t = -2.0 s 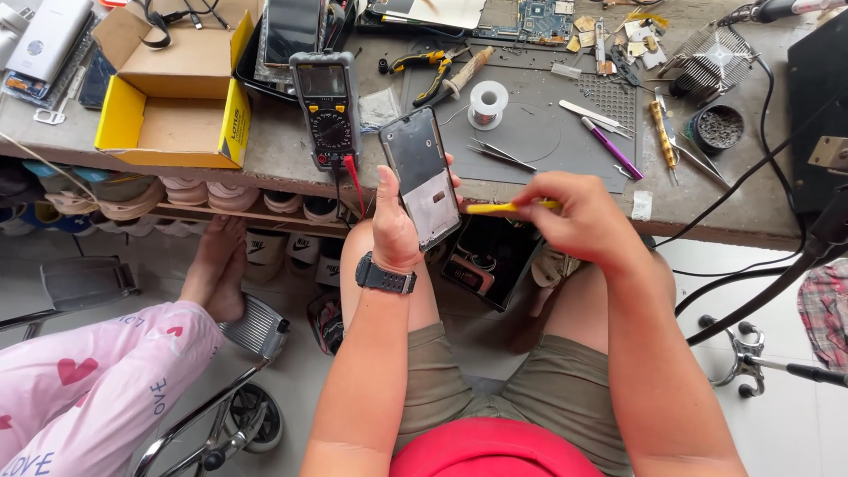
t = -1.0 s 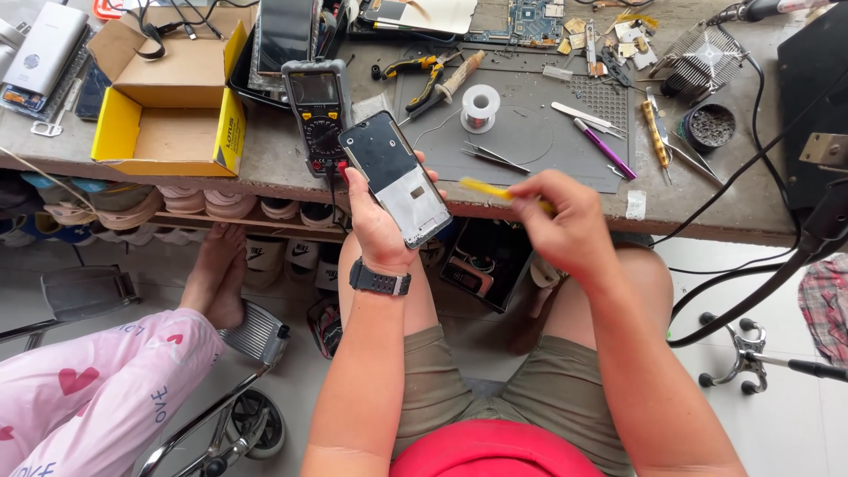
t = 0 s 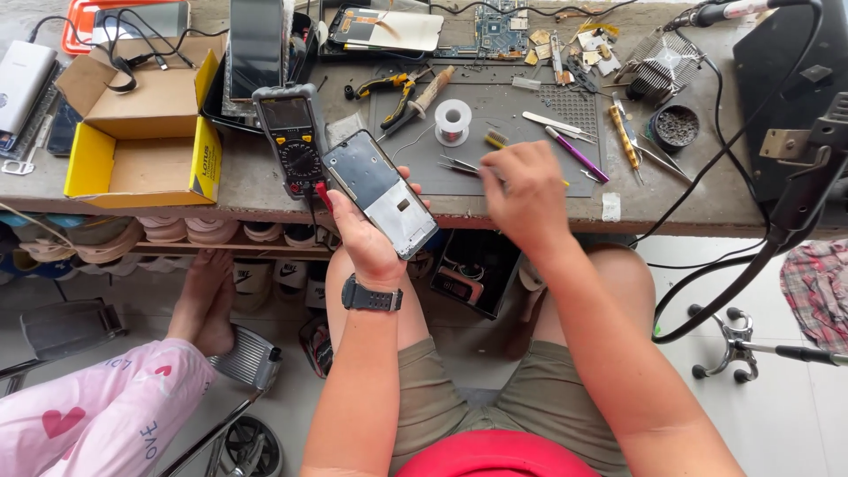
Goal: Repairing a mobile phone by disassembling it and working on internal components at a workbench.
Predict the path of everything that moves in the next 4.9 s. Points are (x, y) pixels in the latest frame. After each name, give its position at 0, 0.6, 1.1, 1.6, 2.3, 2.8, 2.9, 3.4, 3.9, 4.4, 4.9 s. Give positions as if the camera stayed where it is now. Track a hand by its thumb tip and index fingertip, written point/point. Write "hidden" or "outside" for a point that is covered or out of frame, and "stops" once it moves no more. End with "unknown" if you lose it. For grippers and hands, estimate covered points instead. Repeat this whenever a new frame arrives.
phone frame: (380, 193) (389, 169) stops
yellow brush: (498, 142) (521, 151) stops
dark metal tweezers: (464, 167) (447, 187) (442, 192) (442, 194) (442, 193) (444, 194) (445, 194) (444, 194) (444, 195) (446, 193) (451, 194)
left hand: (331, 191)/(386, 164) (361, 165)/(406, 150) stops
right hand: (485, 169)/(485, 166) (461, 192)/(458, 189) (457, 201)/(454, 202) (456, 201)/(453, 205) (457, 199)/(451, 200) (461, 200)/(454, 201) (461, 201)/(455, 201) (454, 204)/(451, 202) (455, 205)/(452, 202) (457, 198)/(454, 198) (464, 201)/(458, 197)

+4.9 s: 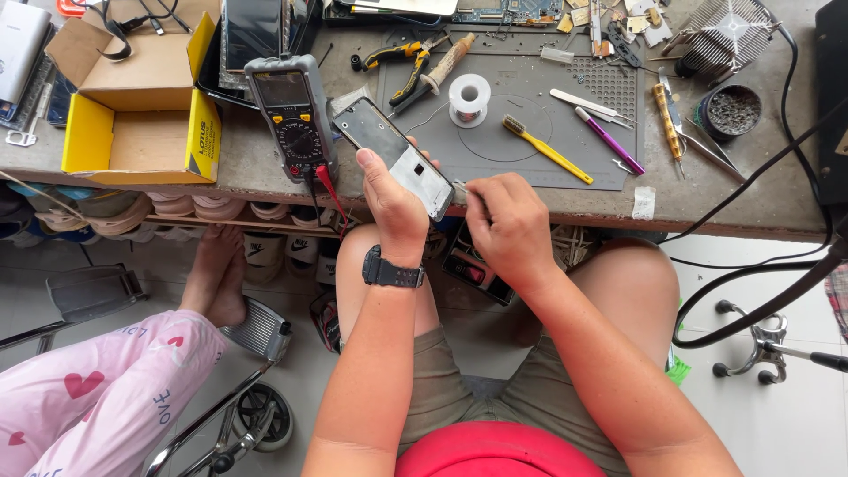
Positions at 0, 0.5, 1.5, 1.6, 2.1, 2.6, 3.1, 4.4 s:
phone frame: (395, 156) (396, 159) (381, 163) (384, 164) (386, 167) (407, 176) (420, 176) (418, 180)
yellow brush: (549, 150) (549, 150) (478, 205) (448, 223) (461, 228) (485, 202) (456, 208) (484, 208)
dark metal tweezers: (460, 186) (482, 149) (500, 167) stops
left hand: (366, 151)/(415, 136) (362, 163)/(407, 136) (328, 159)/(398, 135) (335, 158)/(408, 137) (345, 166)/(402, 138) (369, 174)/(428, 149) (389, 179)/(429, 152) (377, 174)/(443, 156)
right hand: (475, 192)/(468, 187) (494, 157)/(492, 151) (505, 214)/(498, 209) (477, 225)/(472, 222) (491, 226)/(480, 223) (477, 209)/(475, 207) (478, 212)/(476, 218) (476, 214)/(476, 219)

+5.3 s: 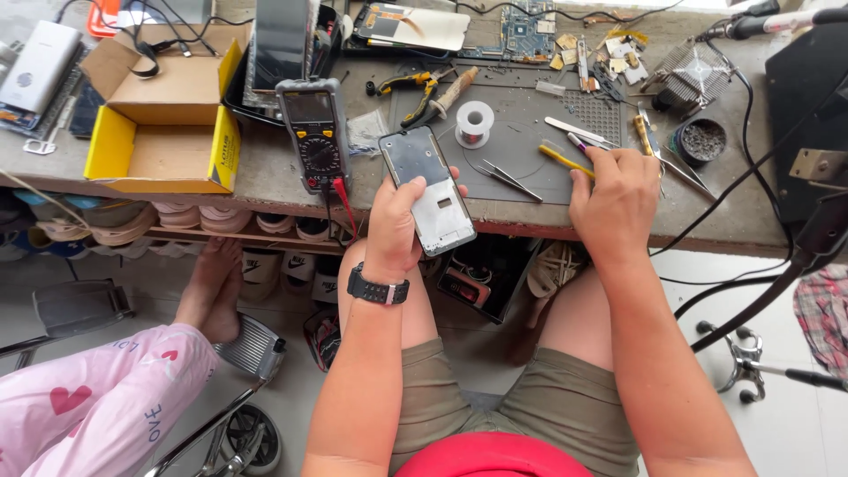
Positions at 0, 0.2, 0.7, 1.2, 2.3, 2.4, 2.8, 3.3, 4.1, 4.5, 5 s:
phone frame: (427, 189) (418, 193) (403, 209) (419, 202) (485, 170) (485, 172) (485, 174) (474, 169) stops
yellow brush: (572, 164) (595, 170) stops
dark metal tweezers: (510, 182) (510, 182) (551, 156) (543, 148) hidden hidden hidden (564, 172) stops
tiny thin phone part: hidden hidden hidden hidden hidden hidden hidden (550, 200) (568, 210) (575, 224) (575, 222)
left hand: (424, 179)/(427, 157) (426, 184)/(423, 158) (394, 198)/(391, 167) (408, 190)/(405, 155) (467, 172)/(475, 142) (468, 172)/(474, 143) (469, 169)/(478, 148) (552, 198)/(568, 177) (563, 218)/(564, 221) (574, 226)/(575, 227) (572, 223)/(576, 221)
right hand: (577, 175)/(590, 155) (510, 192)/(515, 166) (570, 167)/(562, 157) (543, 161)/(547, 148) (518, 130)/(529, 128) (517, 125)/(530, 129) (536, 135)/(542, 137) (569, 209)/(566, 216) (592, 207)/(586, 199) (580, 216)/(574, 221) (580, 216)/(574, 220)

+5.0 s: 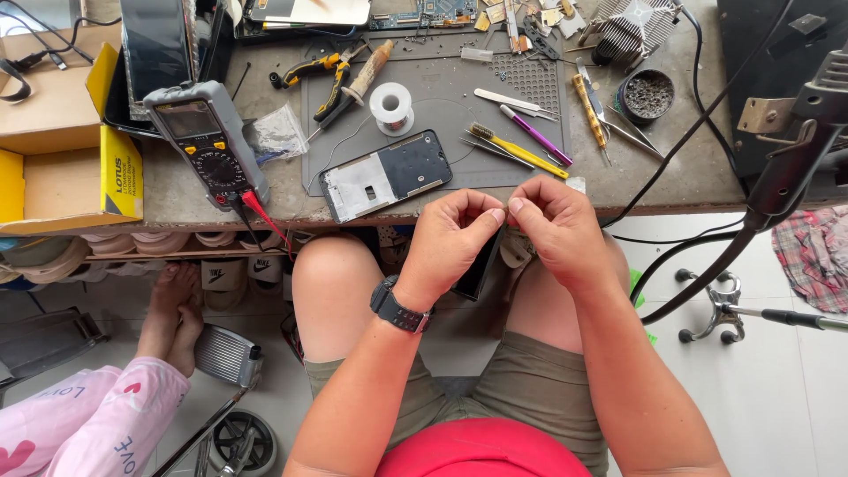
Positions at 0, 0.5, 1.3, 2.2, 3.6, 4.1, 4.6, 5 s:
tiny thin phone part: (506, 209) (448, 198) (442, 195) (456, 197) (452, 194) (453, 196) (449, 192) (452, 198)
left hand: (500, 213)/(505, 209) (440, 203)/(445, 200) (436, 204)/(441, 203) (451, 203)/(453, 198) (445, 201)/(447, 198) stops
right hand: (514, 201)/(508, 205) (473, 187)/(475, 175) (444, 193)/(437, 188) (457, 187)/(451, 197) (458, 183)/(453, 193) (455, 184)/(446, 188) stops

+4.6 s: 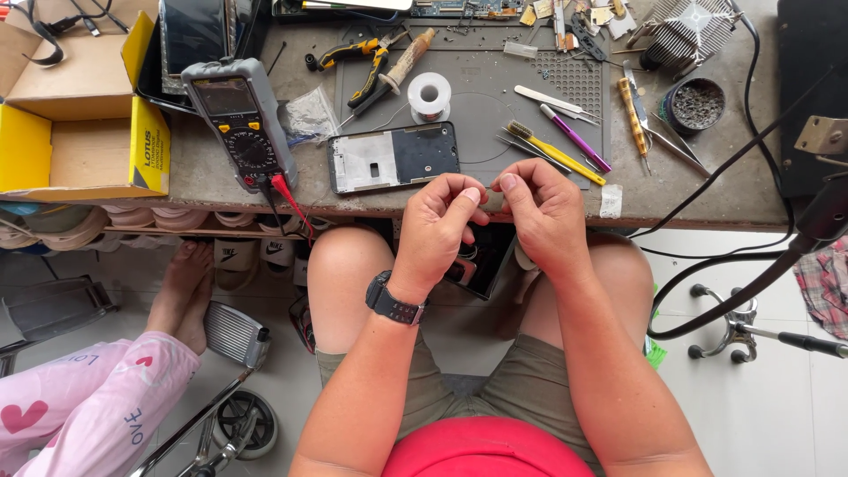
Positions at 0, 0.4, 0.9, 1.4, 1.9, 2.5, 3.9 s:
purple craft knife: (575, 138) (575, 138) (575, 138) (575, 138) (555, 121) (564, 172) (529, 204)
right hand: (502, 174)/(490, 183) (497, 177)/(486, 185) (499, 179)/(492, 183) (581, 124)/(583, 120) (577, 134)/(576, 124) (551, 175)/(541, 164) (505, 196)/(505, 188)

